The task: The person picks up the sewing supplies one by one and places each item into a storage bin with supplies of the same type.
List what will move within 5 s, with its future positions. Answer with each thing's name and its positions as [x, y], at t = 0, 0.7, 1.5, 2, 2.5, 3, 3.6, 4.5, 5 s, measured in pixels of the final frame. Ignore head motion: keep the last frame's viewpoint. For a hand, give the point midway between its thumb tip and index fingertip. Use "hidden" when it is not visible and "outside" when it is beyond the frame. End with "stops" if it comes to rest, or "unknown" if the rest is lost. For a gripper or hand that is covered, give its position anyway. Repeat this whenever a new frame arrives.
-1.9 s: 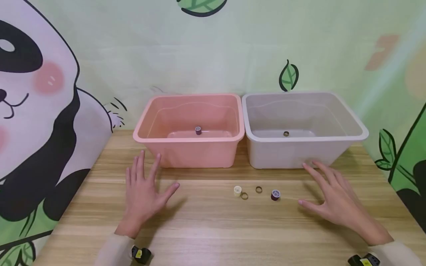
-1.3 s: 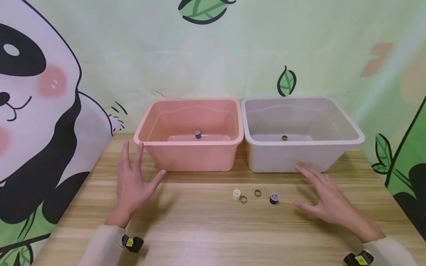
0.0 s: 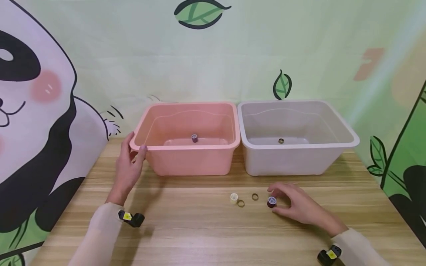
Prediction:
dark purple thread spool: [272, 202] [272, 202] [273, 200] [275, 192] [272, 183] [269, 181] [263, 168] [254, 142] [244, 132]
right hand: [263, 195] [264, 198] [265, 197] [267, 189] [265, 181] [262, 179] [257, 167] [249, 142] [240, 132]

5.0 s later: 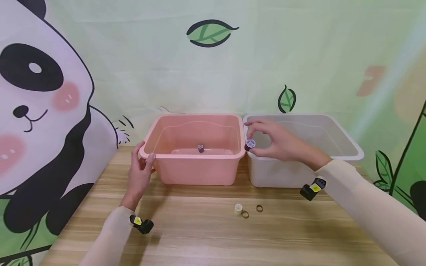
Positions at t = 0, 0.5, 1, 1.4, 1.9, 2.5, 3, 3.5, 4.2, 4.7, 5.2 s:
dark purple thread spool: [250, 145] [241, 134] [233, 127] [227, 122] [217, 118] [207, 119] [203, 120] [204, 120] [216, 150] stops
right hand: [245, 144] [237, 135] [230, 128] [224, 124] [215, 121] [205, 121] [201, 123] [201, 123] [201, 116] stops

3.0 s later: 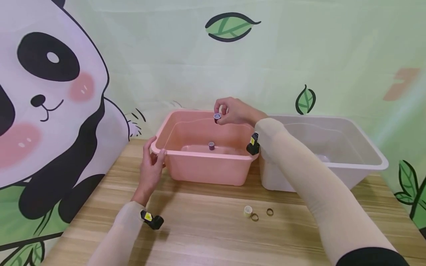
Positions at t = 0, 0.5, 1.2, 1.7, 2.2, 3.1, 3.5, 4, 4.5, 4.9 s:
dark purple thread spool: [217, 117] [217, 118] [228, 149] stops
right hand: [214, 121] [214, 120] [214, 113] [214, 111] [216, 112] [225, 114] [230, 118] [239, 124] [247, 135] [253, 142]

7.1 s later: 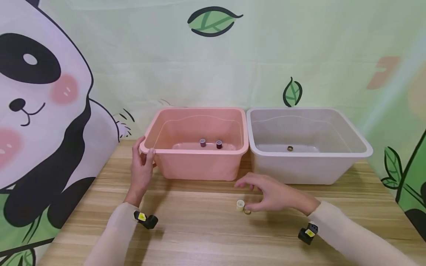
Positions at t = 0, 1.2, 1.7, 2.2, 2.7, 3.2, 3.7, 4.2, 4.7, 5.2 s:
pale yellow thread spool: [240, 205] [240, 205] [240, 206] [240, 205] [240, 202] [241, 201] [241, 201] [242, 199] [242, 197] [242, 193]
right hand: [236, 192] [235, 202] [236, 203] [236, 202] [235, 199] [236, 198] [236, 197] [236, 196] [236, 193] [236, 190]

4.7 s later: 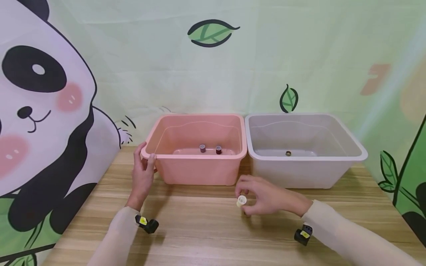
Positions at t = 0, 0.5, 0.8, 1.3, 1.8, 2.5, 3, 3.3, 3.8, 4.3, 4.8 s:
pale yellow thread spool: [241, 201] [241, 197] [242, 193] [243, 183] [243, 174] [243, 161] [240, 151] [236, 145] [231, 131] [225, 124] [219, 120]
right hand: [235, 197] [235, 194] [236, 191] [237, 182] [238, 174] [238, 161] [236, 151] [232, 146] [227, 133] [221, 126] [217, 123]

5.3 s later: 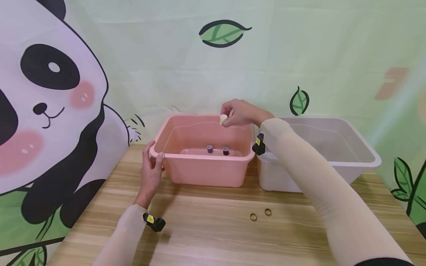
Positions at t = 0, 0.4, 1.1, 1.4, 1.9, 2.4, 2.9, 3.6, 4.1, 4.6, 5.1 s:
right hand: [221, 123] [219, 124] [218, 125] [216, 123] [217, 123] [218, 119] [220, 121] [229, 126] [235, 139] [240, 148] [247, 164]

